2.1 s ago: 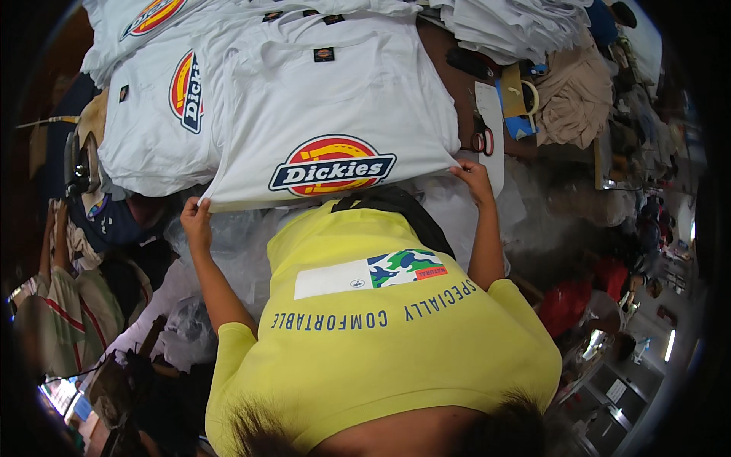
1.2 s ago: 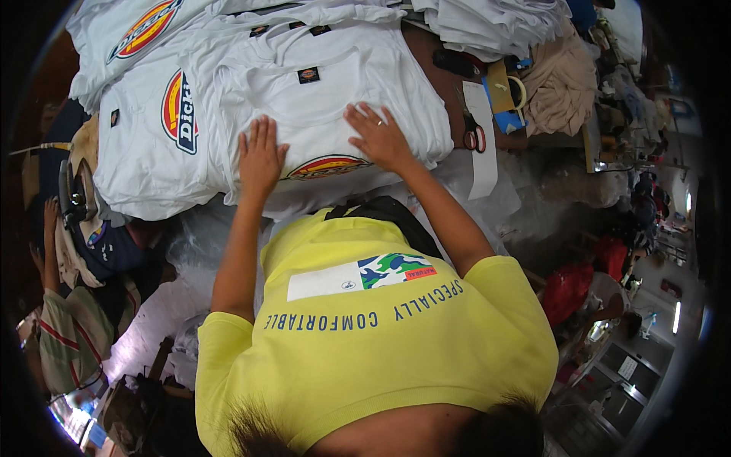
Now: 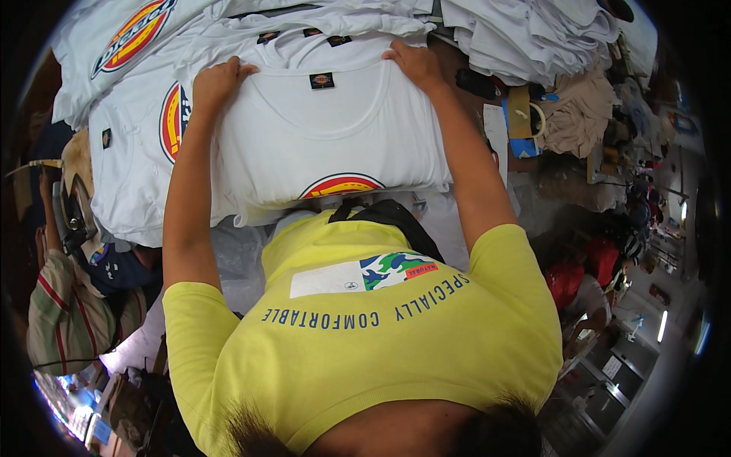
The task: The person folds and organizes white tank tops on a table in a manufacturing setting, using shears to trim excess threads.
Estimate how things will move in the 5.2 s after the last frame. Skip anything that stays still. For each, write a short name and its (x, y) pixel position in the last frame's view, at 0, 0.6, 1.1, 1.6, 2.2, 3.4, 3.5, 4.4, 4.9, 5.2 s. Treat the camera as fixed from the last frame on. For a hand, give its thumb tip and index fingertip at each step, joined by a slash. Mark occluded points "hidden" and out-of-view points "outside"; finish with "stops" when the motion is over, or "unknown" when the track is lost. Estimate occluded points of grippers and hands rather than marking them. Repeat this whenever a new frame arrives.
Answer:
white Dickies tank top: (331, 139) (335, 139) (350, 148) (367, 143) (361, 142) (333, 134) (335, 133) (325, 134) (330, 147) (329, 144)
left hand: (254, 66)/(231, 72) (265, 57)/(256, 56) (416, 66)/(406, 53) (413, 52)/(399, 43) (416, 53)/(409, 41) (250, 58)/(233, 65) (251, 56)/(233, 63) (251, 221)/(241, 218) (318, 236)/(315, 225) (323, 228)/(315, 215)
right hand: (383, 56)/(400, 55) (391, 54)/(406, 46) (441, 196)/(444, 188) (449, 207)/(452, 201) (452, 199)/(455, 192) (383, 49)/(393, 40) (383, 48)/(393, 39) (237, 77)/(229, 71) (350, 63)/(343, 55) (333, 71)/(335, 58)

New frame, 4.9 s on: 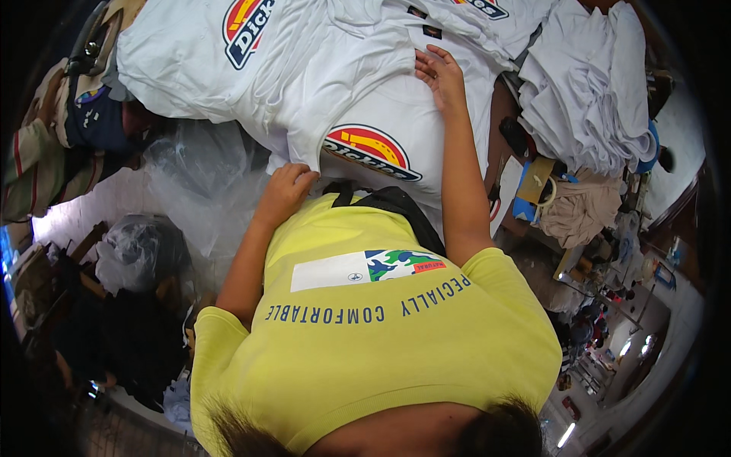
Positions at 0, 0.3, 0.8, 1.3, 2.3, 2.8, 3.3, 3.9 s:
left hand: (309, 187)/(313, 174) (317, 183)/(318, 166) (305, 191)/(302, 189) (274, 170)/(264, 169) (354, 7)/outside outside (368, 15)/(362, 10) outside
right hand: (430, 57)/(427, 48) (412, 53)/(418, 47) (417, 44)/(427, 36) (402, 19)/(408, 11) (453, 97)/(467, 83) unknown

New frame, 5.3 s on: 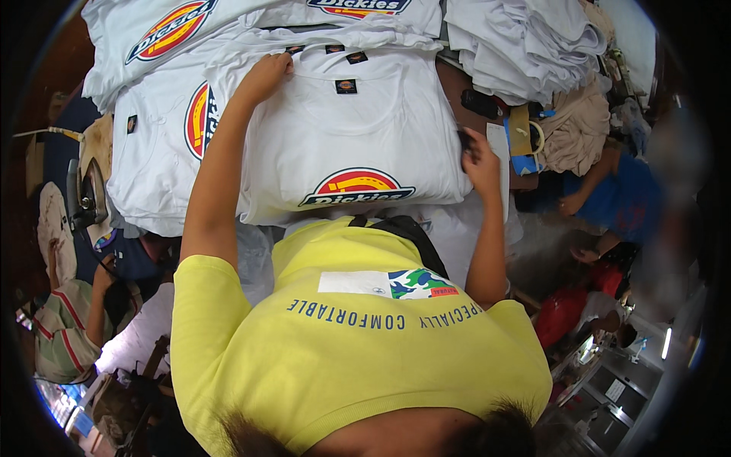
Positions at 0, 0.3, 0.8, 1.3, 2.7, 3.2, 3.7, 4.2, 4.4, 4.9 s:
red and black handled shears: (466, 142) (347, 86) (331, 77) (330, 77) (491, 150) stops
left hand: (284, 69)/(286, 67) (290, 62)/(292, 62) (295, 61)/(295, 62) (293, 61)/(293, 61) (273, 69)/(265, 70) (279, 60)/(270, 56) (348, 168)/(340, 137) (306, 104)/(292, 76) (290, 76)/(280, 55) (264, 43)/(253, 52)
right hand: (467, 154)/(468, 130) (372, 104)/(367, 86) (353, 88)/(346, 74) (353, 88)/(345, 74) (403, 63)/(410, 61) (408, 64)/(419, 59) (401, 133)/(400, 111) (404, 85)/(409, 65) (401, 80)/(408, 61) (439, 59)/(441, 55)

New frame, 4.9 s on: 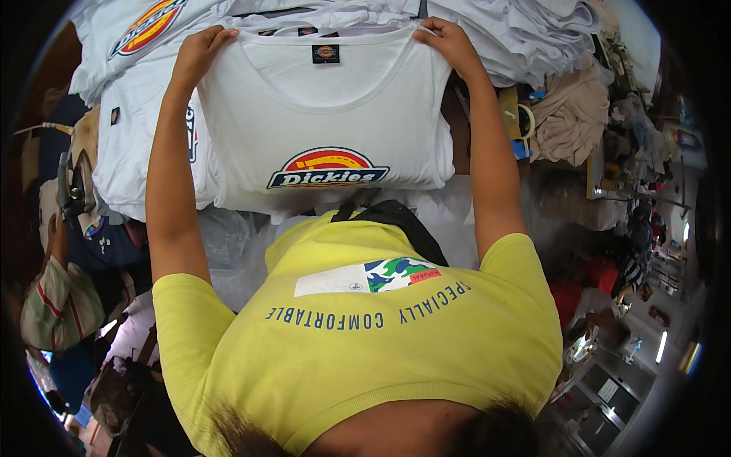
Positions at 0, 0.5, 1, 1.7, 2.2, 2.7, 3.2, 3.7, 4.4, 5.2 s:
white Dickies tank top: (328, 123) (344, 251) (334, 135) (335, 136) (333, 137) (334, 145) (329, 145) (329, 145) (333, 141) (330, 135)
left hand: (232, 30)/(225, 39) (190, 351)/(163, 286) (265, 61)/(250, 66) (237, 196)/(225, 194) (222, 213)/(220, 216) (202, 212)/(197, 212) (283, 182)/(278, 169) (273, 91)/(262, 68) (384, 187)/(392, 146) (249, 51)/(240, 54)
right hand: (413, 36)/(417, 33) (552, 277)/(548, 275) (388, 61)/(399, 52) (430, 185)/(436, 178) (425, 193)/(430, 190) (464, 201)/(466, 198) (393, 176)/(394, 161) (383, 101)/(390, 79) (400, 53)/(403, 52) (393, 53)/(402, 49)

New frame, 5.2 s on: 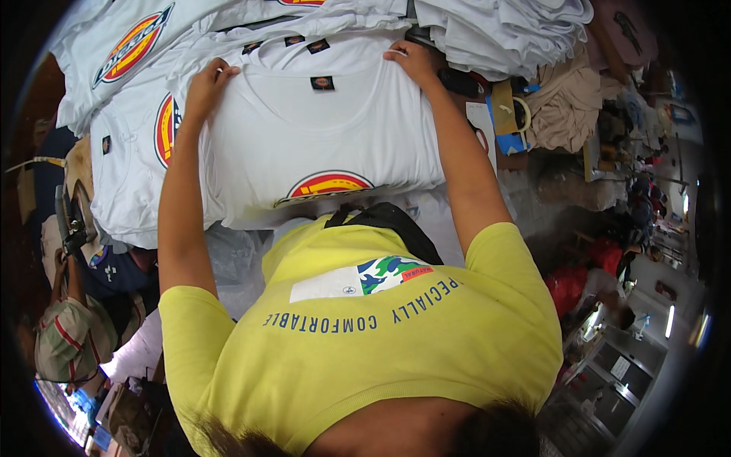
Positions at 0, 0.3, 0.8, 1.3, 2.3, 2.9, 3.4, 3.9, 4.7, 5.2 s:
left hand: (235, 67)/(227, 71) (234, 62)/(225, 68) (230, 55)/(222, 57) (248, 190)/(253, 185) (234, 99)/(217, 78) (397, 71)/(399, 54) (396, 46)/(387, 40) (288, 117)/(298, 109) (279, 131)/(285, 130) (273, 130)/(278, 129)
right hand: (382, 55)/(391, 50) (390, 47)/(398, 42) (395, 40)/(404, 36) (415, 156)/(411, 151) (423, 101)/(438, 78) (419, 186)/(431, 177) (411, 191)/(420, 187) (416, 207)/(423, 206) (410, 206)/(416, 206) (412, 209)/(415, 209)

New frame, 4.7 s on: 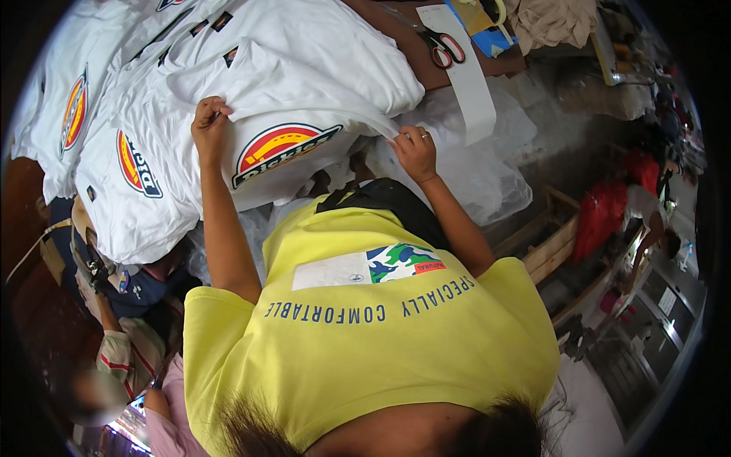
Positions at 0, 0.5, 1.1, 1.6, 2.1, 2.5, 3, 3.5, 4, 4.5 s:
white Dickies tank top: (283, 112) (283, 111) (281, 109) (273, 106) (275, 103) (243, 121) (260, 115) (262, 119) (260, 112) (266, 102)
left hand: (224, 113)/(227, 110) (218, 114)/(219, 112) (217, 106)/(219, 103) (327, 58)/(320, 22) (219, 206)/(209, 205) (240, 216)/(233, 214) (293, 209)/(288, 191) (295, 207)/(288, 194) (204, 213)/(191, 214) (159, 84)/(152, 83)
right hand: (392, 142)/(399, 141) (396, 146)/(398, 144) (396, 149)/(399, 150) (415, 124)/(424, 120) (270, 61)/(262, 56) (172, 73)/(168, 68) (250, 32)/(247, 25) (247, 35)/(243, 27) (295, 7)/outside outside

